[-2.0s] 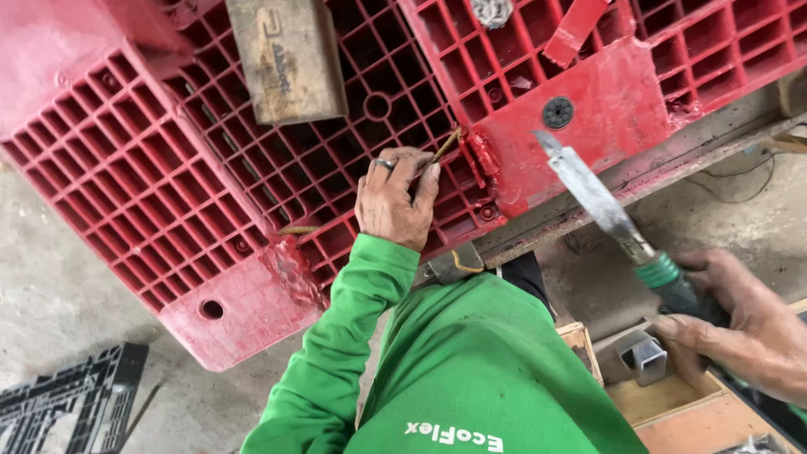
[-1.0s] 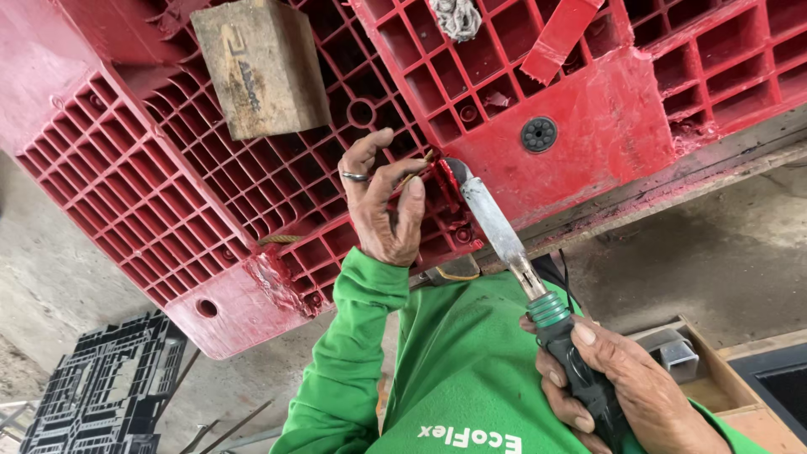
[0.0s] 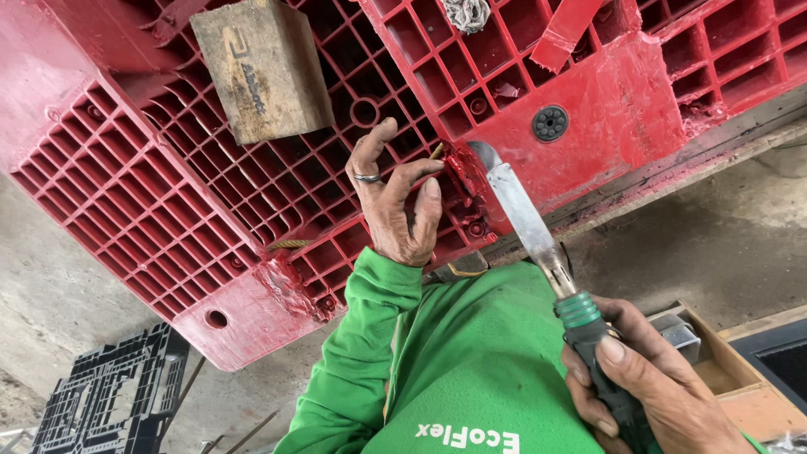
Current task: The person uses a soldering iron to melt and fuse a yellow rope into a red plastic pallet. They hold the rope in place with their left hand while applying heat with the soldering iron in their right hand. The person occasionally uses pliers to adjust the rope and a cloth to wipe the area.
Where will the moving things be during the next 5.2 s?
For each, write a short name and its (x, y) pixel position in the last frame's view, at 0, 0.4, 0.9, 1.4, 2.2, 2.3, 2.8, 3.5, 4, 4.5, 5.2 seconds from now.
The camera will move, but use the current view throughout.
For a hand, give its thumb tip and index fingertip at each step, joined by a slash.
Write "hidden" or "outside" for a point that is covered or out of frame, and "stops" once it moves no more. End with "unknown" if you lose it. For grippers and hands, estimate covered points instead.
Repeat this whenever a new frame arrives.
soldering iron with green handle: (564, 280) (545, 287) (550, 308) (548, 299) (515, 298) (512, 300) (484, 307) (472, 311) (476, 315) (485, 316) (477, 302)
left hand: (438, 182)/(438, 166) (440, 188)/(443, 161) (421, 180)/(427, 154) (419, 184)/(427, 159) (412, 184)/(419, 164) (411, 186)/(420, 165) (400, 192)/(413, 169) (393, 189)/(409, 167) (398, 188)/(414, 165) stops
right hand: (612, 348)/(580, 317) (591, 342)/(565, 321) (607, 368)/(572, 346) (604, 353)/(564, 326) (554, 358)/(527, 316) (547, 361)/(527, 317) (490, 374)/(496, 323) (468, 373)/(487, 328) (471, 379)/(489, 333) (480, 382)/(500, 332) (474, 363)/(491, 314)

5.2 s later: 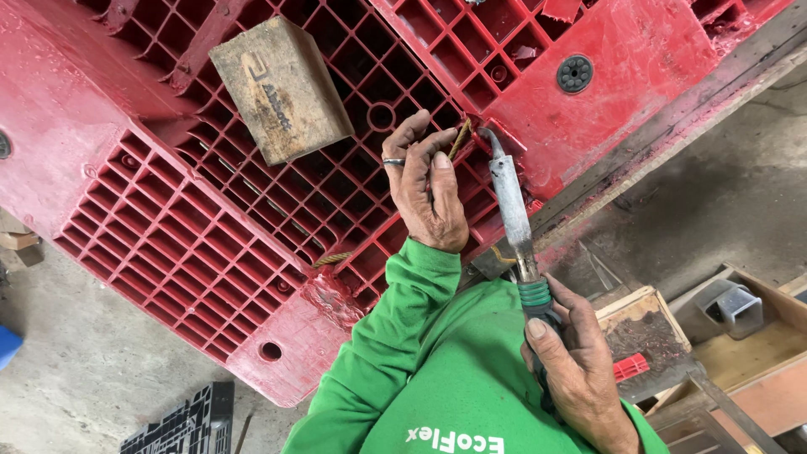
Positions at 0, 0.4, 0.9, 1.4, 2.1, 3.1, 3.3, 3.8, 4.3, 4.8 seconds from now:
soldering iron with green handle: (528, 267) (528, 267) (527, 266) (534, 270) (555, 286) (528, 263) (533, 263) (562, 278) (652, 255) (652, 175)
left hand: (441, 155)/(453, 133) (441, 155)/(450, 133) (439, 155)/(448, 134) (437, 157)/(446, 134) (433, 158)/(440, 135) (432, 158)/(442, 137) (433, 158)/(442, 136) (428, 158)/(437, 134) (434, 149)/(441, 129) (406, 139)/(403, 125)
right hand: (537, 328)/(545, 279) (536, 326)/(544, 280) (535, 326)/(546, 282) (543, 329)/(550, 284) (567, 346)/(574, 294) (538, 321)/(547, 275) (546, 321)/(549, 276) (585, 338)/(580, 294) (668, 332)/(661, 272) (709, 232)/(664, 191)

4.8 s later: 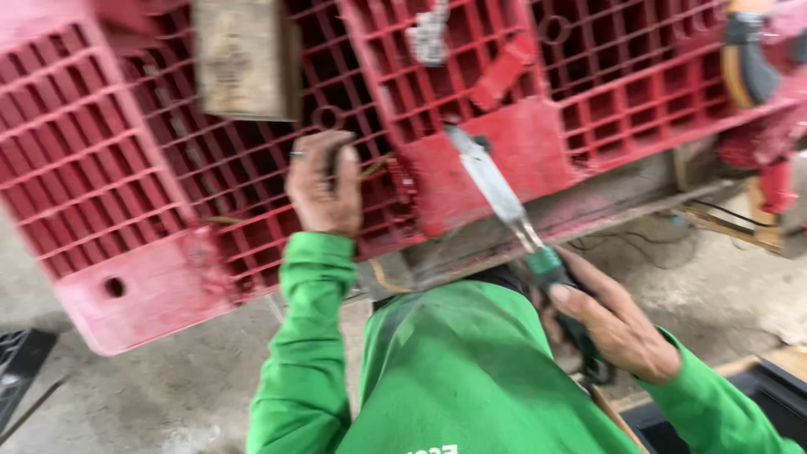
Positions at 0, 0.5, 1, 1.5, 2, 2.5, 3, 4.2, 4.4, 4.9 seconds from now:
soldering iron with green handle: (531, 240) (611, 248) (778, 312) outside outside outside outside (633, 227) (614, 214) (611, 202)
yellow-handled long-nose pliers: hidden hidden hidden hidden outside outside outside (522, 290) (509, 282) (513, 280)
left hand: (347, 144)/(347, 131) (536, 242)/(536, 235) (773, 359)/(770, 344) outside/(796, 261) outside/(794, 246) outside outside (550, 306)/(538, 277) (533, 296)/(529, 273) (535, 290)/(537, 272)
right hand: (559, 293)/(538, 256) (599, 304)/(589, 280) (751, 343)/(738, 329) outside outside outside outside (644, 287)/(621, 238) (632, 275)/(610, 231) (627, 258)/(611, 223)

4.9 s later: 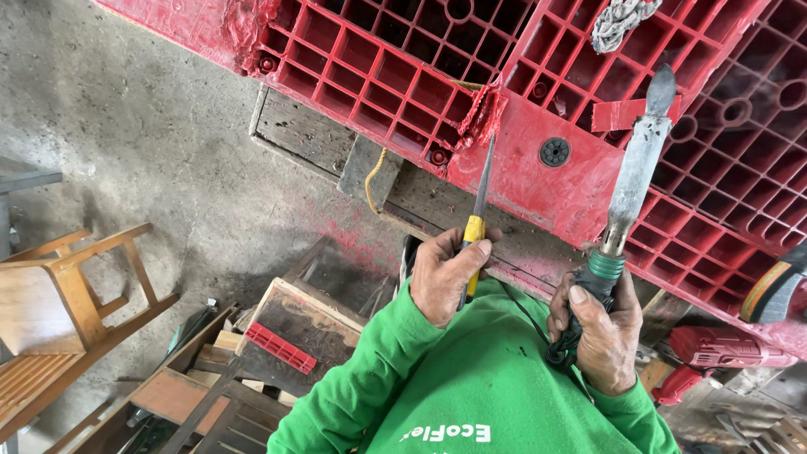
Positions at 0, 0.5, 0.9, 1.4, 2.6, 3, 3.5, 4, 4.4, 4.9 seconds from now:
soldering iron with green handle: (613, 240) (613, 234) (600, 227) (592, 241) (586, 217) (591, 199) (605, 164) (601, 207) (592, 198) (581, 202)
yellow-handled long-nose pliers: (475, 224) (486, 243) (444, 251) (442, 242) (440, 242) (441, 242) (446, 243) stops
small red plastic scrap: (498, 113) (509, 125) (483, 106) (456, 153) (459, 163) stops
left hand: (486, 245)/(496, 240) (497, 270)/(504, 249) (455, 284)/(467, 259) (451, 264)/(443, 246) (448, 264)/(441, 254) (450, 262)/(443, 253) (454, 265)/(447, 258) stops
right hand: (576, 288)/(588, 258) (579, 284)/(590, 246) (581, 279)/(581, 248) (596, 293)/(593, 250) (621, 256)/(612, 207) (631, 229)/(616, 183) (667, 206)/(631, 146) (640, 245)/(621, 193) (621, 240)/(610, 183) (617, 247)/(597, 183)

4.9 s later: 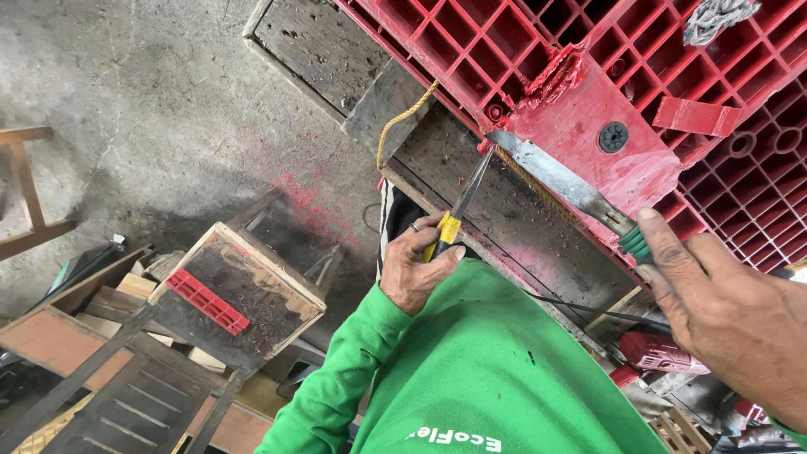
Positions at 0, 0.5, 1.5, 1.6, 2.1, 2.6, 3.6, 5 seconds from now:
soldering iron with green handle: (618, 223) (609, 225) (565, 258) (561, 270) (566, 267) (570, 255) (559, 307) (551, 274)
yellow-handled long-nose pliers: (451, 224) (451, 224) (434, 71) (454, 29) outside (523, 1) (450, 101) (423, 110)
left hand: (460, 253)/(450, 250) (461, 249)/(452, 249) (447, 112)/(429, 99) (468, 64)/(450, 52) (515, 37)/(512, 22) (516, 43)/(518, 21) (430, 129)/(411, 130) (409, 116)/(383, 132)
right hand: (642, 278)/(643, 210) (635, 282)/(639, 219) (578, 327)/(593, 258) (585, 340)/(593, 272) (587, 343)/(599, 276) (605, 355)/(590, 278) (546, 365)/(584, 320) (570, 349)/(582, 293)

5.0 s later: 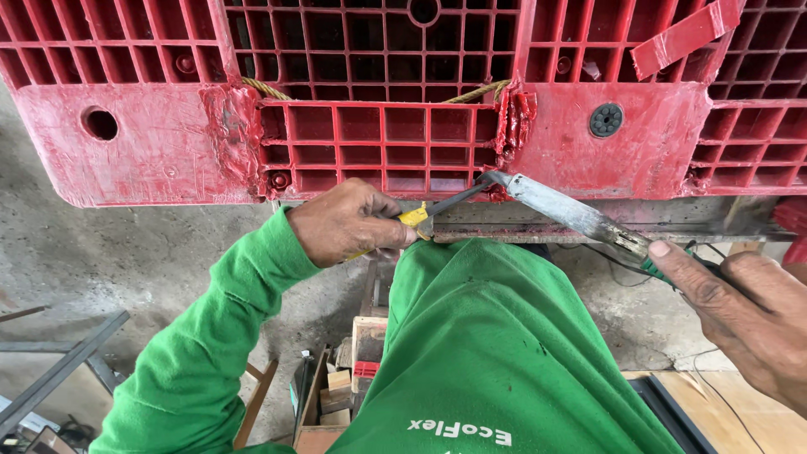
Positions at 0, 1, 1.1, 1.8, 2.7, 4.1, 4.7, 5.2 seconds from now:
soldering iron with green handle: (630, 243) (654, 241) (647, 247) (630, 233) (599, 249) (588, 296) (557, 284) (568, 287)
yellow-handled long-nose pliers: (417, 214) (417, 222) (405, 233) (420, 116) (426, 111) (427, 89) stops
left hand: (409, 236)/(405, 245) (413, 251)/(383, 255) (402, 261)/(370, 267) (429, 148)/(404, 138) (430, 146)/(407, 137) (437, 133)/(413, 118) (436, 131)/(415, 112) (438, 131)/(420, 109)
right hand: (704, 301)/(669, 253) (711, 303)/(676, 255) (708, 307)/(684, 247) (704, 296)/(668, 226) (698, 322)/(622, 267) (601, 358)/(618, 303) (576, 365)/(583, 299) (588, 362)/(590, 297)

